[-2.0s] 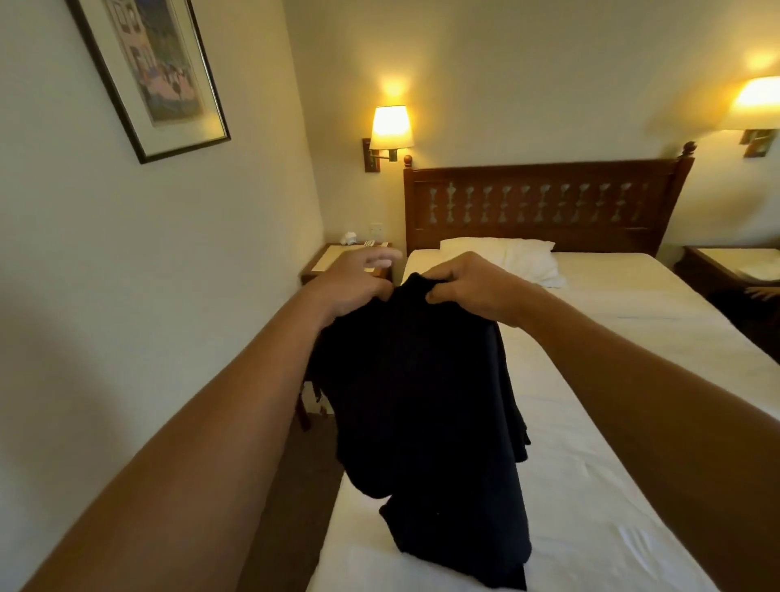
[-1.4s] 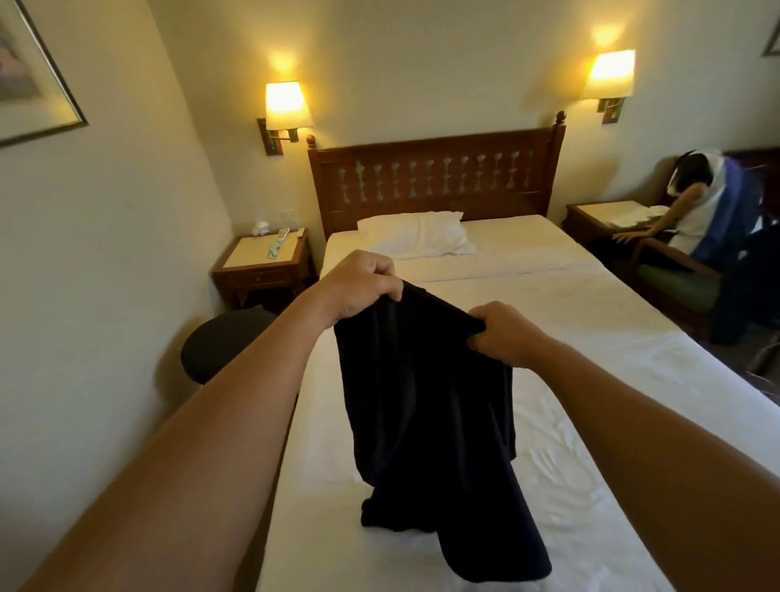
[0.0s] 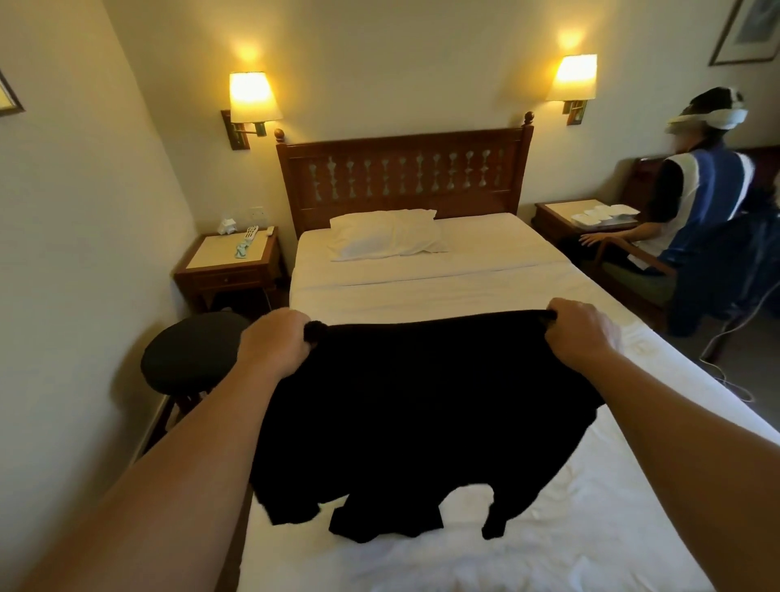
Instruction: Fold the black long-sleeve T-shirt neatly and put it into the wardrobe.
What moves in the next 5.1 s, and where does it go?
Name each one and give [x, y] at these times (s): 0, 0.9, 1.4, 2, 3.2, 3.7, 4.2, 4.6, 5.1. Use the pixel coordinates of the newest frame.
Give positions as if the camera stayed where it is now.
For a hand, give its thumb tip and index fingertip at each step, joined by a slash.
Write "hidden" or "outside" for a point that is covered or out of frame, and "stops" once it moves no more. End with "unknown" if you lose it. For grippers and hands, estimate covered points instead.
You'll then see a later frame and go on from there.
black long-sleeve T-shirt: [420, 409] [413, 369] [417, 383] [432, 394] [418, 410] [422, 425] [420, 428] [418, 419] [416, 405]
left hand: [313, 344]/[311, 346] [335, 306]/[325, 307] [424, 412]/[412, 395] [443, 453]/[442, 452] [378, 546]/[381, 549] outside/[390, 588] [372, 516]/[374, 522] [350, 555]/[346, 558] [346, 477]/[329, 475]
right hand: [556, 325]/[553, 329] [494, 291]/[499, 288] [486, 386]/[496, 384] [524, 418]/[530, 427] outside [405, 546]/[408, 557] [421, 556]/[417, 553] [415, 569]/[425, 578] [393, 446]/[397, 453]

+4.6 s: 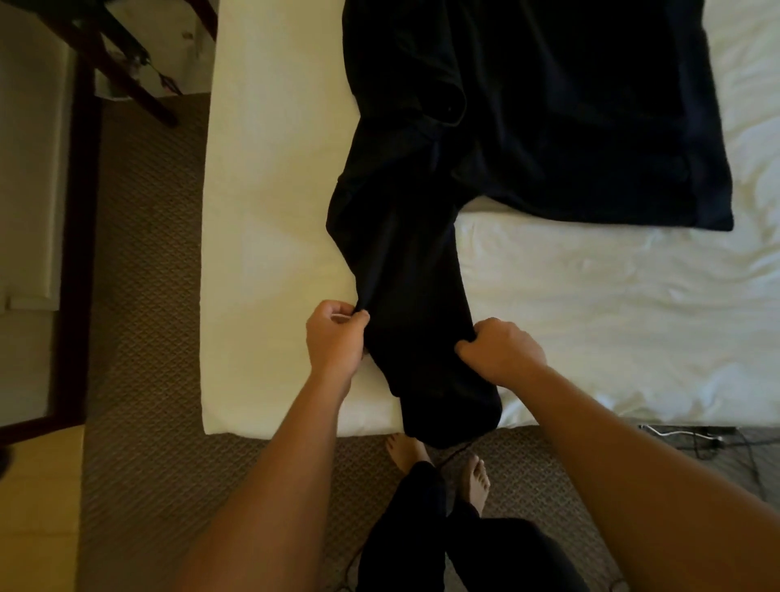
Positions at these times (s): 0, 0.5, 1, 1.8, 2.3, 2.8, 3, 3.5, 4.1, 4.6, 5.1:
black long-sleeve T-shirt: [530, 92] [528, 59] [524, 61] [536, 33] [485, 62] [475, 71] [487, 79] [481, 70] [493, 80] [505, 75] [516, 102]
left hand: [363, 312]/[356, 316] [358, 198]/[327, 190] [398, 163]/[365, 156] [397, 143]/[366, 140] [352, 114]/[356, 125] [300, 154]/[315, 181] [335, 169]/[335, 183] [336, 244]/[340, 251] [346, 293]/[346, 295] [450, 234]/[435, 187] [435, 249]/[449, 202]
right hand: [462, 342]/[476, 353] [455, 150]/[461, 165] [363, 93]/[381, 63] [415, 14]/outside outside [406, 117]/[404, 97] [435, 228]/[435, 196] [435, 284]/[441, 302] [453, 405]/[451, 410] [626, 248]/[632, 216] [694, 268]/[690, 257]

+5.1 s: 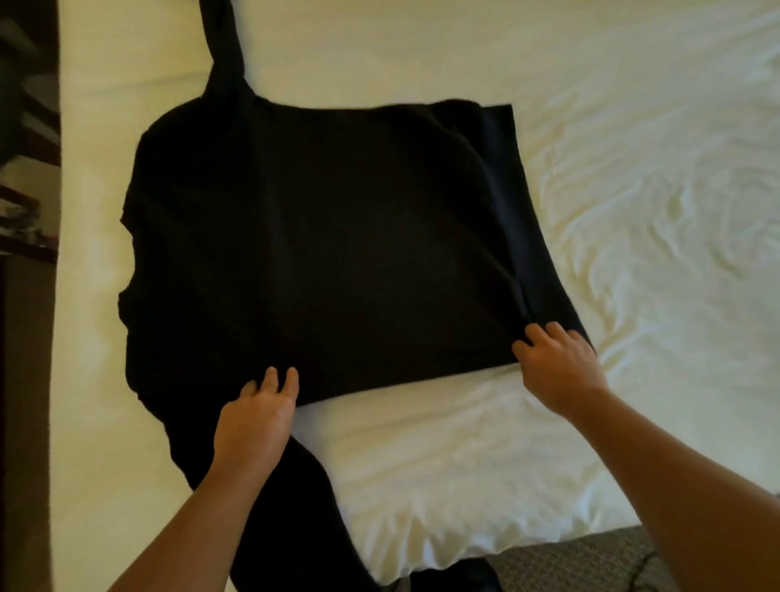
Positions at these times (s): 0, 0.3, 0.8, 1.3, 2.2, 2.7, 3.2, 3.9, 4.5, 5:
black long-sleeve T-shirt: [335, 250] [331, 246] [338, 243] [355, 228] [368, 235] [353, 254] [351, 254] [343, 219] [348, 208] [354, 204]
left hand: [284, 408]/[293, 355] [352, 359]/[325, 333] [470, 299]/[451, 272] [493, 295]/[476, 252] [459, 394]/[454, 360] [278, 436]/[283, 406] [269, 390]/[287, 385] [272, 250]/[278, 259] [289, 228]/[280, 228] [356, 276]/[335, 235]
right hand: [545, 374]/[538, 363] [513, 278]/[522, 300] [505, 134]/[507, 148] [543, 119]/[547, 126] [571, 347]/[587, 318] [498, 406]/[479, 379] [507, 367]/[494, 343] [508, 249]/[503, 250] [508, 222]/[511, 208] [481, 261]/[496, 224]

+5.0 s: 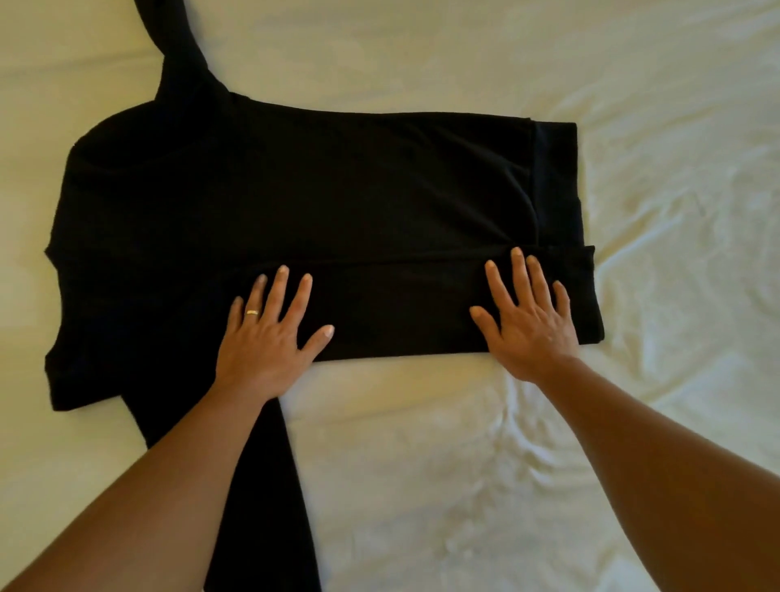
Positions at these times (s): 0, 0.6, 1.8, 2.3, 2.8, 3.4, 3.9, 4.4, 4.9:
black long-sleeve T-shirt: [323, 238] [297, 245] [241, 252] [212, 243] [243, 235] [266, 232] [283, 245] [310, 245] [319, 248]
left hand: [328, 326]/[301, 274] [193, 455]/[155, 452] [91, 346]/[87, 367] [58, 377]/[36, 393] [138, 328]/[109, 294] [146, 315]/[115, 286] [157, 223]/[93, 183] [223, 272]/[218, 218] [249, 336]/[247, 271]
right hand: [478, 308]/[497, 260] [303, 344]/[304, 298] [175, 289]/[190, 299] [105, 254]/[113, 243] [145, 242]/[158, 189] [203, 193]/[201, 171] [408, 200]/[396, 187] [485, 229]/[476, 220] [523, 271]/[559, 269]

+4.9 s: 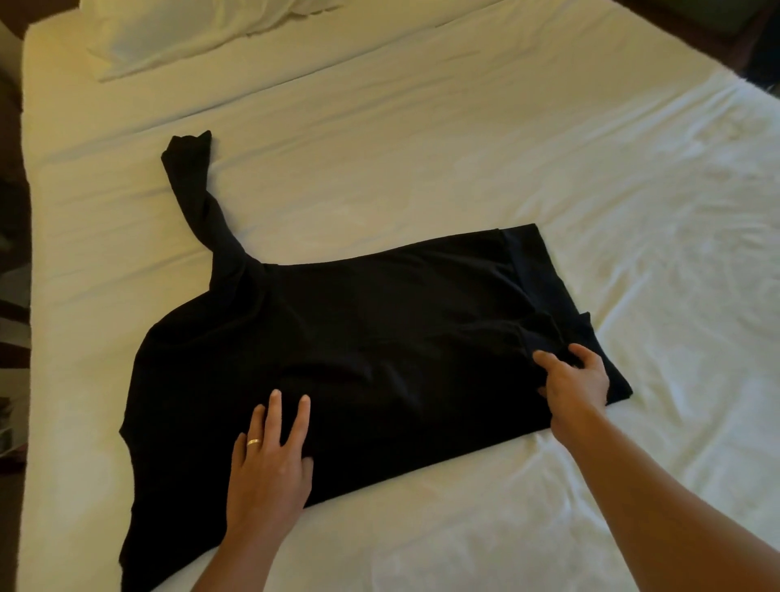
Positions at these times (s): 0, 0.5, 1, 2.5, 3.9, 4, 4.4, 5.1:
black long-sleeve T-shirt: [360, 372] [362, 370] [368, 363] [339, 365] outside outside [408, 564] [403, 534]
left hand: [308, 470]/[299, 407] [341, 484]/[339, 424] [398, 416]/[363, 384] [264, 515]/[254, 466] outside outside [344, 533]/[332, 505] [344, 444]/[323, 417]
right hand: [538, 351]/[568, 342] [574, 356]/[587, 339] [484, 372]/[484, 340] [317, 447]/[306, 403] outside outside/[541, 586] [510, 462]/[492, 432] [502, 381]/[504, 345]

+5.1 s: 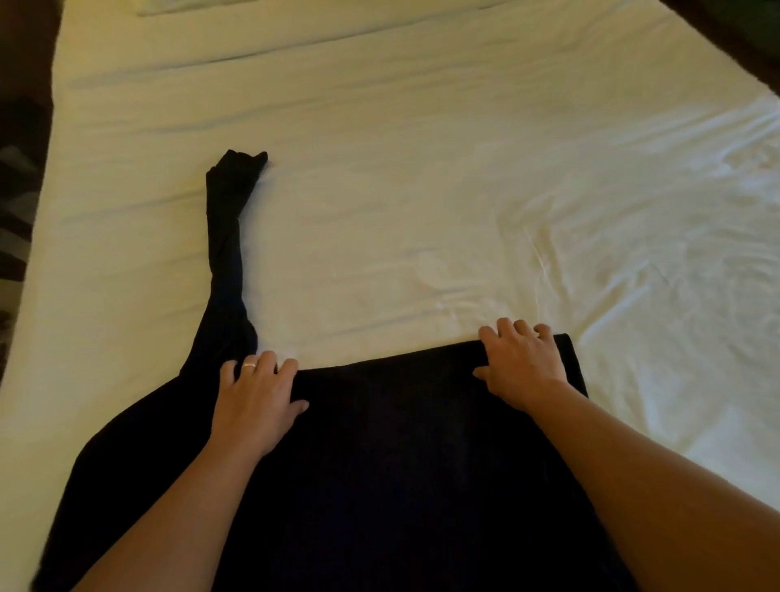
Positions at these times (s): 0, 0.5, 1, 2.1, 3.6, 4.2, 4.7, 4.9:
black long-sleeve T-shirt: [347, 494] [342, 574] outside [344, 564] [342, 571] [309, 564] outside outside
left hand: [307, 399]/[291, 370] [237, 483]/[244, 469] [245, 572]/[244, 554] [322, 436]/[311, 462] [331, 537]/[304, 487] outside outside outside
right hand: [474, 366]/[484, 332] [545, 443]/[540, 411] [584, 504]/[570, 464] [509, 398]/[524, 418] [456, 461]/[470, 409] [214, 378]/[235, 373] [37, 477]/[80, 507] outside

